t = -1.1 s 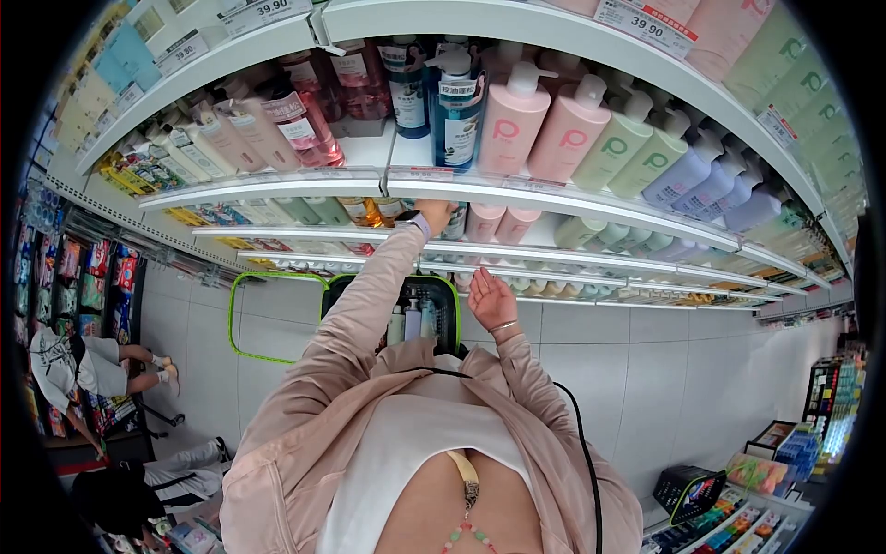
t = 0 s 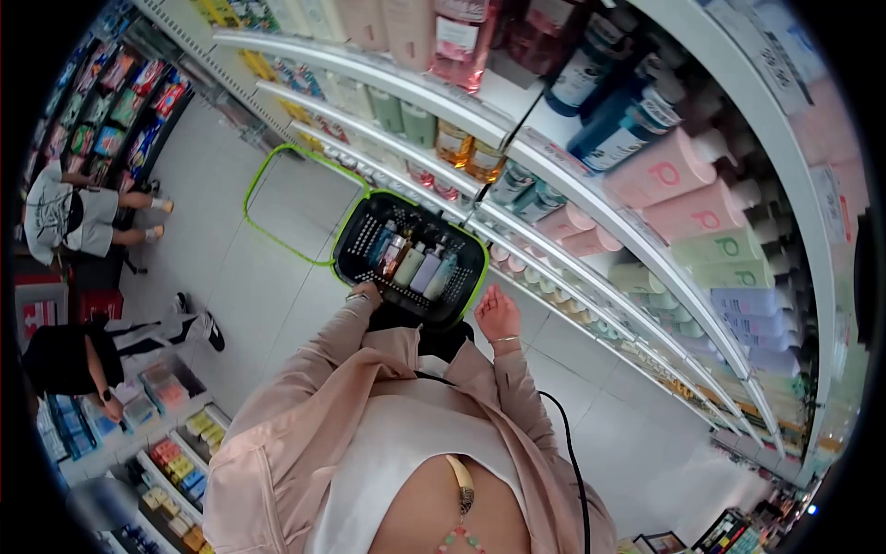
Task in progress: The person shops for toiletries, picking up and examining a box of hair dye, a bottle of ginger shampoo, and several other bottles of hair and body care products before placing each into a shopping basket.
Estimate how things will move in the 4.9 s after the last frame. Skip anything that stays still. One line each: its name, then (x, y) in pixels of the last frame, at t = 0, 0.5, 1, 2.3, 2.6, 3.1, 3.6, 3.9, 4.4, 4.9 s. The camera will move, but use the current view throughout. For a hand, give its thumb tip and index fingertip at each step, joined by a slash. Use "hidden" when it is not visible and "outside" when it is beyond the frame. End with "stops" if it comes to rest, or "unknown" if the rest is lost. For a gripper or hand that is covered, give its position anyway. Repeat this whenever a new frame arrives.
blue pump bottle with white label: (381, 245) (381, 245) (381, 245) (383, 249) (382, 256) (379, 253) (356, 246) (374, 221) (402, 182) (466, 181)
left hand: (376, 297)/(375, 294) (339, 321)/(340, 322) (311, 259)/(314, 259) (400, 239)/(389, 230) (395, 250)/(394, 237) (377, 257)/(385, 238) (338, 238)/(382, 209) (355, 188)/(405, 156) (409, 92)/(448, 109) (493, 114)/(511, 107)
right hand: (505, 295)/(496, 287) (432, 280)/(427, 276) (357, 280)/(352, 273) (387, 281)/(380, 274) (384, 281)/(379, 275) (370, 292)/(364, 288) (365, 287)/(354, 279) (359, 286)/(356, 275) (386, 305)/(383, 272) (465, 297)/(453, 262)

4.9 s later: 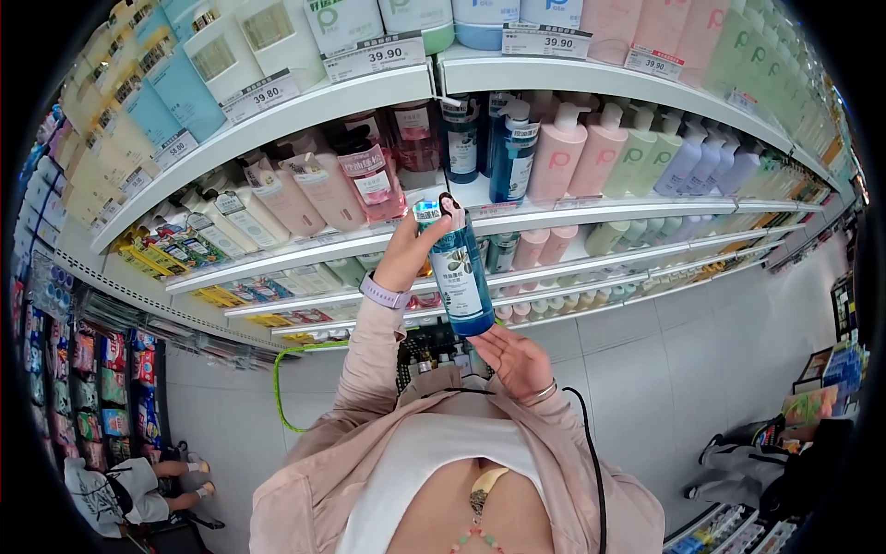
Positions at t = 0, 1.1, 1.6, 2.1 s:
blue pump bottle with white label: (457, 271) (442, 173) (473, 181) (471, 160)
left hand: (445, 220)/(448, 208) (468, 207)/(412, 159) (488, 199)/(454, 157) (489, 159)/(457, 135)
right hand: (513, 339)/(488, 326) (508, 198)/(496, 171) (485, 246)/(484, 203) (445, 316)/(433, 281)

